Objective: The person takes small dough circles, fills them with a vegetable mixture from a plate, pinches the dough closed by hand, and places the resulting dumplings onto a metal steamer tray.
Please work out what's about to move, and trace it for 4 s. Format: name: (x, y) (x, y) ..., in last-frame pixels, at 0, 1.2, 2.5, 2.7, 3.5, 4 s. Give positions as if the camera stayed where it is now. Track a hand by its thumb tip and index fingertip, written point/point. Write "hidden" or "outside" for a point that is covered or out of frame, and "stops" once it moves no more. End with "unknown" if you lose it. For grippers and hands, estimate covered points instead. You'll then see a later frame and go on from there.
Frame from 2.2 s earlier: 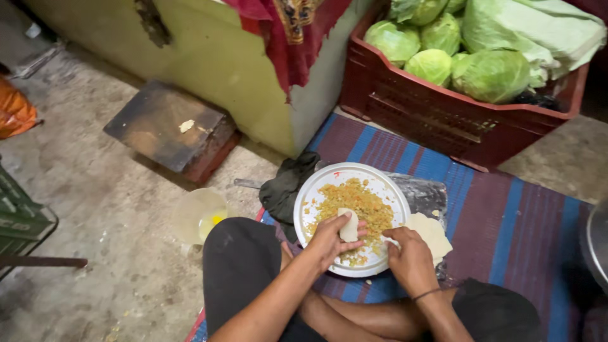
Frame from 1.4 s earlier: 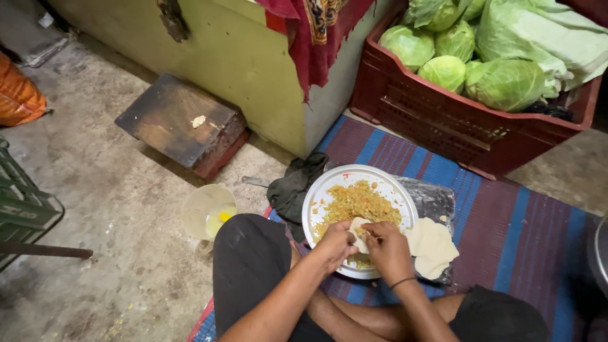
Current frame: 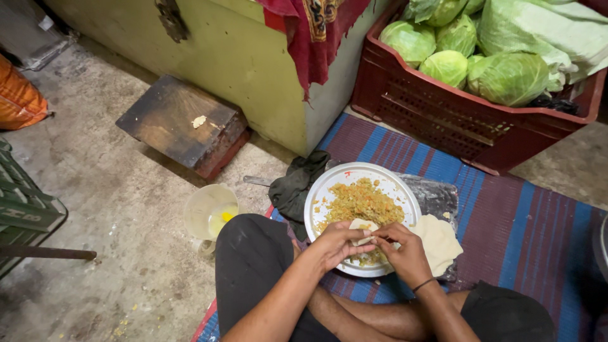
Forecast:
dough wrapper folded into a dumpling: (363, 232) (363, 231) (366, 235) (369, 237) (371, 238) (377, 234)
right hand: (377, 241)/(375, 234) (380, 230)/(380, 229) (378, 237)/(377, 234) (380, 236)/(381, 233) (384, 239)/(383, 228) (387, 235)/(388, 232)

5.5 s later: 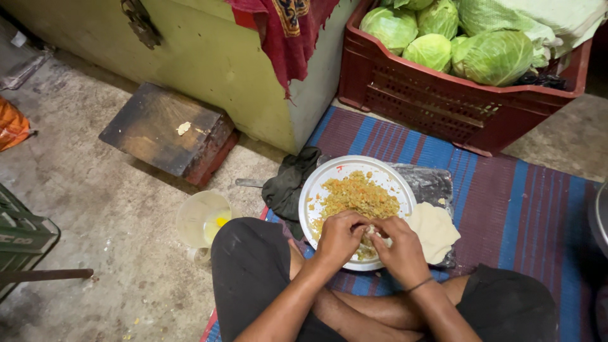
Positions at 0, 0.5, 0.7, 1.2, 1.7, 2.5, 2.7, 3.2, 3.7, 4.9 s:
dough wrapper folded into a dumpling: (370, 234) (370, 223) (373, 223) (363, 235) (359, 224) hidden hidden hidden hidden (522, 243)
perforated metal steamer tray: (600, 219) (600, 219) (600, 219) (600, 219) (600, 219) outside outside outside outside (532, 215)
left hand: (363, 226)/(366, 221) (364, 232)/(369, 211) (364, 221)/(371, 214) (365, 215)/(369, 239) (358, 216)/(369, 215) (367, 206)/(372, 200) (348, 211)/(352, 207) (342, 211)/(348, 208) (343, 214)/(349, 213) (344, 222)/(348, 217)
right hand: (373, 237)/(374, 223) (380, 224)/(378, 217) (386, 227)/(383, 219) (371, 235)/(377, 233) (442, 190)/(443, 189) (484, 235)/(484, 219) (529, 251)/(531, 234) (553, 265)/(557, 250) (580, 275)/(587, 261) (426, 224)/(424, 220)

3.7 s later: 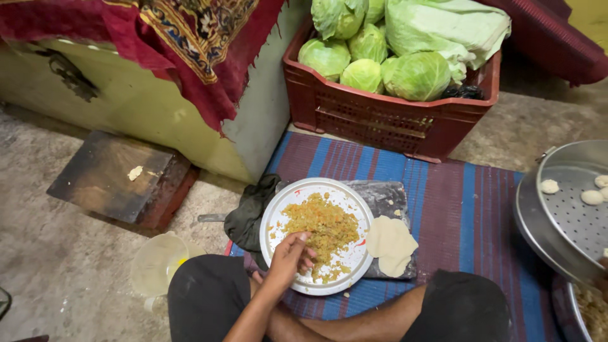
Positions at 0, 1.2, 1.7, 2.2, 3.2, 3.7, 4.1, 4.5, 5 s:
perforated metal steamer tray: (581, 207) (483, 214) stops
dough wrapper folded into a dumpling: hidden (378, 239) (372, 243) (304, 255) (309, 252) (303, 249) (311, 256) (307, 250) (312, 254)
left hand: (303, 237)/(310, 236) (306, 245)/(311, 239) (323, 248)/(331, 252) (305, 247)/(310, 246) (307, 253)/(314, 241) (303, 246)/(309, 238) (312, 256)/(317, 248) (309, 249)/(312, 240) (313, 252)/(318, 241)
right hand: (527, 266)/(532, 252) (384, 236)/(383, 232) (374, 245)/(375, 242) (342, 251)/(342, 238) (321, 248)/(319, 242) (335, 255)/(333, 241) (328, 257)/(325, 247) (317, 250)/(318, 244) (322, 250)/(322, 241)

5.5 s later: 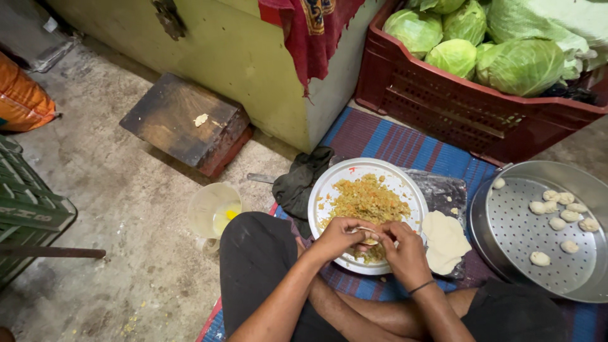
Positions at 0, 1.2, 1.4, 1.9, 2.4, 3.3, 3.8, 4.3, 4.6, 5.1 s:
dough wrapper folded into a dumpling: (368, 236) (370, 230) (370, 233) (372, 233) (377, 228) (375, 234) (372, 230) (363, 233) (360, 249) (413, 234)
left hand: (368, 233)/(375, 229) (368, 226)/(375, 220) (370, 230)/(379, 226) (368, 229)/(377, 226) (372, 226)/(380, 220) (371, 231)/(380, 226) (367, 219)/(377, 227) (361, 214)/(369, 234) (368, 228)/(369, 248) (360, 213)/(363, 216)
right hand: (380, 235)/(382, 231) (382, 236)/(383, 228) (383, 236)/(383, 230) (384, 237)/(383, 233) (389, 231)/(388, 225) (386, 234)/(386, 229) (383, 233)/(385, 226) (373, 236)/(371, 233) (368, 245)/(370, 241) (417, 238)/(412, 232)

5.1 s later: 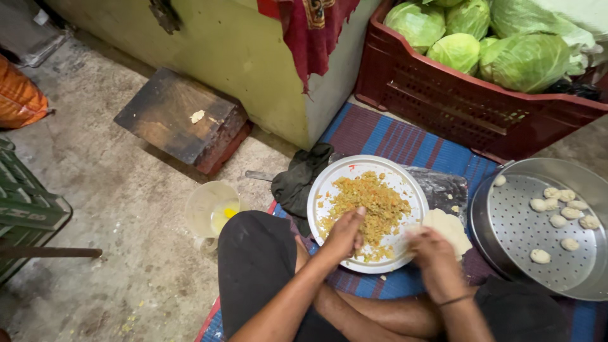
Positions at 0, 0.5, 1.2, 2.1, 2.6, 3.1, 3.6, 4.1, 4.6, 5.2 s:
dough wrapper folded into a dumpling: (414, 233) (577, 229) stops
round dough wrapper: hidden hidden hidden (442, 253) (440, 260) (377, 237) (346, 224) (350, 232) (362, 230) (363, 231)
flat dough circle: hidden hidden hidden (439, 264) (457, 276) (399, 256) (429, 205) stops
left hand: (361, 212)/(363, 214) (365, 213)/(368, 224) (367, 218)/(371, 225) (367, 217)/(370, 227) (379, 228)/(382, 232) (371, 230)/(381, 231) (345, 214)/(349, 214) (347, 220)/(353, 219) (358, 233)/(366, 221) (360, 227)/(369, 222)
right hand: (418, 237)/(412, 230) (452, 242)/(453, 227) (453, 233)/(454, 226) (449, 236)/(451, 234) (451, 260)/(449, 256) (408, 253)/(405, 246) (426, 218)/(424, 204) (399, 235)/(400, 227) (371, 234)/(371, 227) (375, 232)/(375, 227)

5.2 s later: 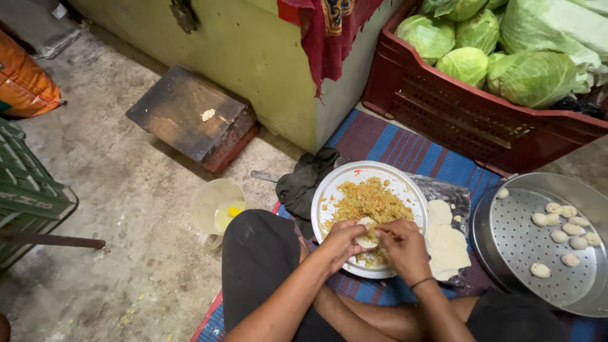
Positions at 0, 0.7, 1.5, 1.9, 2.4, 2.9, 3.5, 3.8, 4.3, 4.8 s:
round dough wrapper: (367, 233) (362, 230) (361, 227) (357, 225) (363, 229) (368, 229) (367, 227) (368, 233) (367, 237) (367, 240)
left hand: (364, 228)/(373, 224) (360, 222)/(365, 220) (360, 232)/(365, 217) (357, 222)/(362, 216) (363, 234)/(369, 220) (362, 232)/(373, 219) (363, 223)/(371, 218) (371, 232)/(375, 226) (366, 234)/(371, 229) (370, 236)/(375, 232)
right hand: (379, 234)/(379, 229) (397, 243)/(399, 234) (395, 229)/(396, 230) (384, 264)/(385, 262) (379, 233)/(375, 226) (396, 227)/(398, 225) (396, 240)/(396, 235) (386, 232)/(381, 229) (380, 236)/(381, 231) (381, 238)/(382, 233)

